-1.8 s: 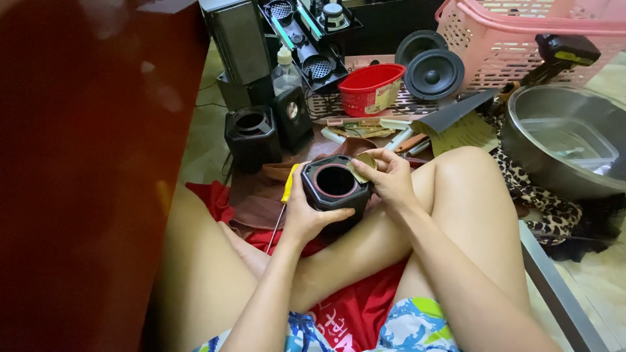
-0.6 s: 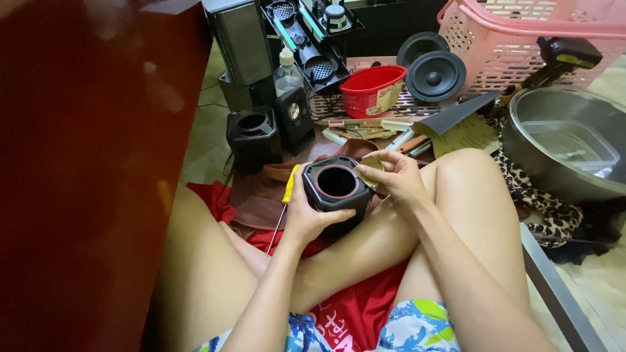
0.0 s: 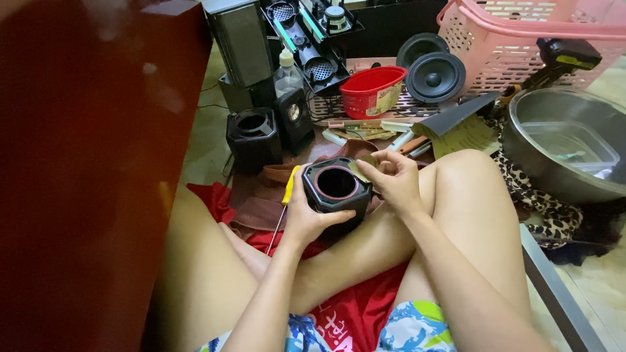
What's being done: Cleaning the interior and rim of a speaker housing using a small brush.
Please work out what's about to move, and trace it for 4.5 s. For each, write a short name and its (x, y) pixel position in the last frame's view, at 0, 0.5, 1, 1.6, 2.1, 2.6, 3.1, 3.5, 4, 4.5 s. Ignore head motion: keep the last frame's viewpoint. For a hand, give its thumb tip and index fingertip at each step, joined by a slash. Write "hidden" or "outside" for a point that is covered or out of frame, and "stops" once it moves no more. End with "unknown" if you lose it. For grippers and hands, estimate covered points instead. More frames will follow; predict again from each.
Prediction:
small piece of sandpaper: (361, 170) (356, 167) (336, 155) (321, 171) (329, 173) (328, 173) (326, 177) (329, 178) (330, 179) (333, 174)
right hand: (359, 163)/(369, 160) (360, 159)/(362, 155) (333, 150)/(340, 144) (315, 168)/(325, 163) (320, 166)/(331, 164) (322, 168)/(332, 165) (319, 173)/(330, 171) (320, 171)/(331, 169) (321, 171)/(332, 170) (322, 167)/(335, 166)

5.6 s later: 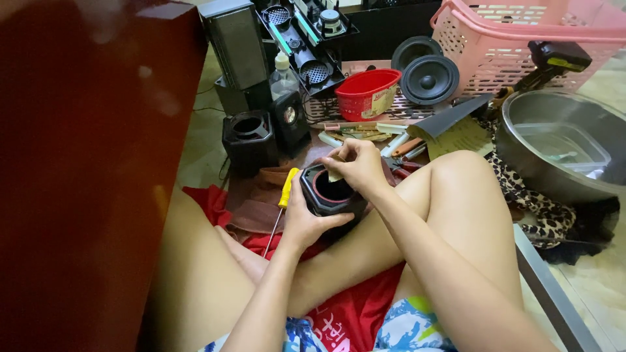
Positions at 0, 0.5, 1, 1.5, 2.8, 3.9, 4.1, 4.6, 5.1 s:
small piece of sandpaper: (335, 173) (333, 174) (324, 170) (324, 167) (337, 168) (347, 179) stops
right hand: (325, 163)/(339, 166) (324, 165)/(335, 165) (321, 166)/(323, 158) (321, 163)/(325, 158) (335, 157)/(339, 156) (338, 167)/(348, 167) (336, 170)/(346, 167) (340, 165)/(348, 169) (342, 166)/(351, 170)

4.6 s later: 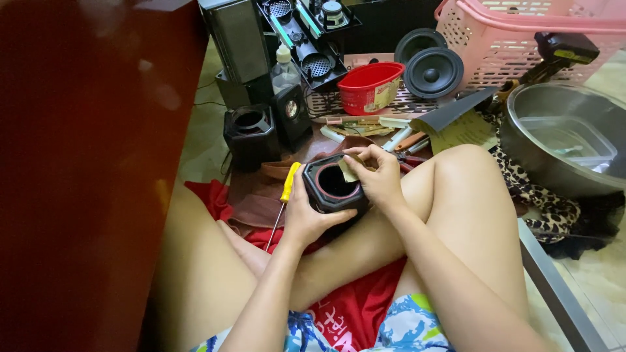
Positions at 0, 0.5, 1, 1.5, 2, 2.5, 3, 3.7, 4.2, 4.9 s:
black octagonal speaker housing with red ring: (335, 191) (335, 191) (335, 190) (333, 187) (326, 182) (331, 178) (332, 179) (331, 176) stops
small piece of sandpaper: (348, 170) (350, 171) (373, 161) (359, 150) (332, 174) hidden hidden hidden hidden hidden
left hand: (358, 215)/(316, 164) (358, 213)/(316, 166) (357, 212)/(314, 165) (356, 209)/(312, 164) (353, 209)/(311, 164) (344, 209)/(310, 166) stops
right hand: (343, 158)/(351, 162) (345, 159)/(354, 163) (370, 148)/(372, 133) (333, 168)/(349, 139) (328, 175)/(329, 175) (321, 185)/(334, 198) (324, 183)/(335, 201) (322, 181)/(328, 194) (325, 181)/(328, 193) (322, 188)/(317, 186)

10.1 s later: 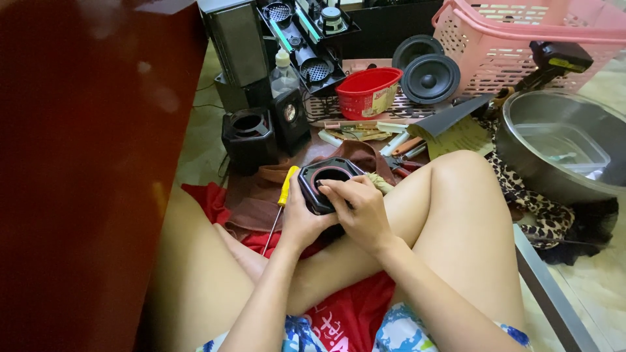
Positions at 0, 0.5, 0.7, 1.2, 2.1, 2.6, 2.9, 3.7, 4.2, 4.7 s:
black octagonal speaker housing with red ring: (328, 183) (328, 183) (328, 182) (329, 183) (332, 179) (332, 181) (333, 180) (342, 151) (342, 130) (357, 80)
small piece of sandpaper: hidden hidden hidden hidden hidden hidden (327, 178) (386, 137) (399, 113) (455, 117)
left hand: (345, 214)/(309, 170) (341, 214)/(309, 172) (340, 214)/(308, 171) (344, 215)/(309, 172) (329, 205)/(306, 173) (333, 206)/(307, 174) (340, 210)/(310, 172) (364, 182)/(318, 129) (361, 162)/(314, 102) (373, 119)/(329, 56)
right hand: (325, 187)/(318, 185) (320, 191)/(316, 190) (318, 191)/(317, 189) (325, 190)/(322, 195) (307, 192)/(311, 182) (315, 189)/(319, 197) (322, 184)/(331, 203) (395, 136)/(391, 164) (421, 132)/(410, 122) (463, 119)/(451, 133)

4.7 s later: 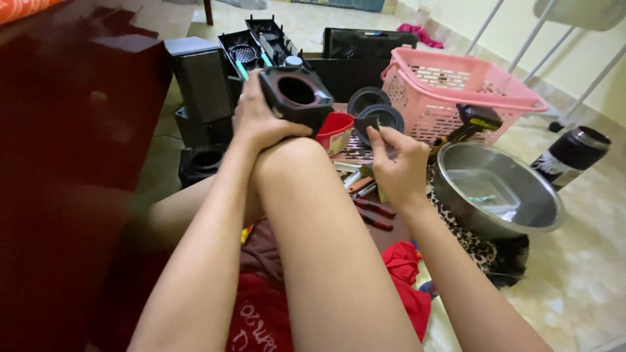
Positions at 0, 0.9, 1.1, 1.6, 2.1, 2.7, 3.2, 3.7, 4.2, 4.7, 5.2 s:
black octagonal speaker housing with red ring: (296, 100) (329, 131) (312, 147) (290, 169) (284, 179) stops
small piece of sandpaper: (367, 127) (379, 136) (360, 139) (330, 152) (347, 163) (344, 200) (348, 201) (355, 193) (351, 181) (351, 207) (355, 214)
red cloth with white lettering: (269, 313) (269, 313) (269, 313) (269, 313) (269, 313) (340, 271) (340, 274) (338, 266) (335, 233) stops
left hand: (307, 130)/(270, 75) (355, 156)/(302, 125) (336, 174)/(285, 141) (309, 196)/(271, 161) (296, 230)/(253, 200) (329, 244)/(330, 245) (326, 245)/(328, 247) (325, 227)/(326, 225) (326, 304)/(321, 304) (305, 274)/(306, 273) (270, 243)/(274, 238)
right hand: (372, 129)/(366, 141) (390, 134)/(386, 135) (370, 134)/(364, 135) (335, 150)/(331, 151) (356, 160)/(351, 161) (345, 203)/(345, 205) (351, 205)/(350, 207) (359, 195)/(354, 198) (356, 184)/(351, 185) (354, 213)/(355, 209) (358, 215)/(358, 218)

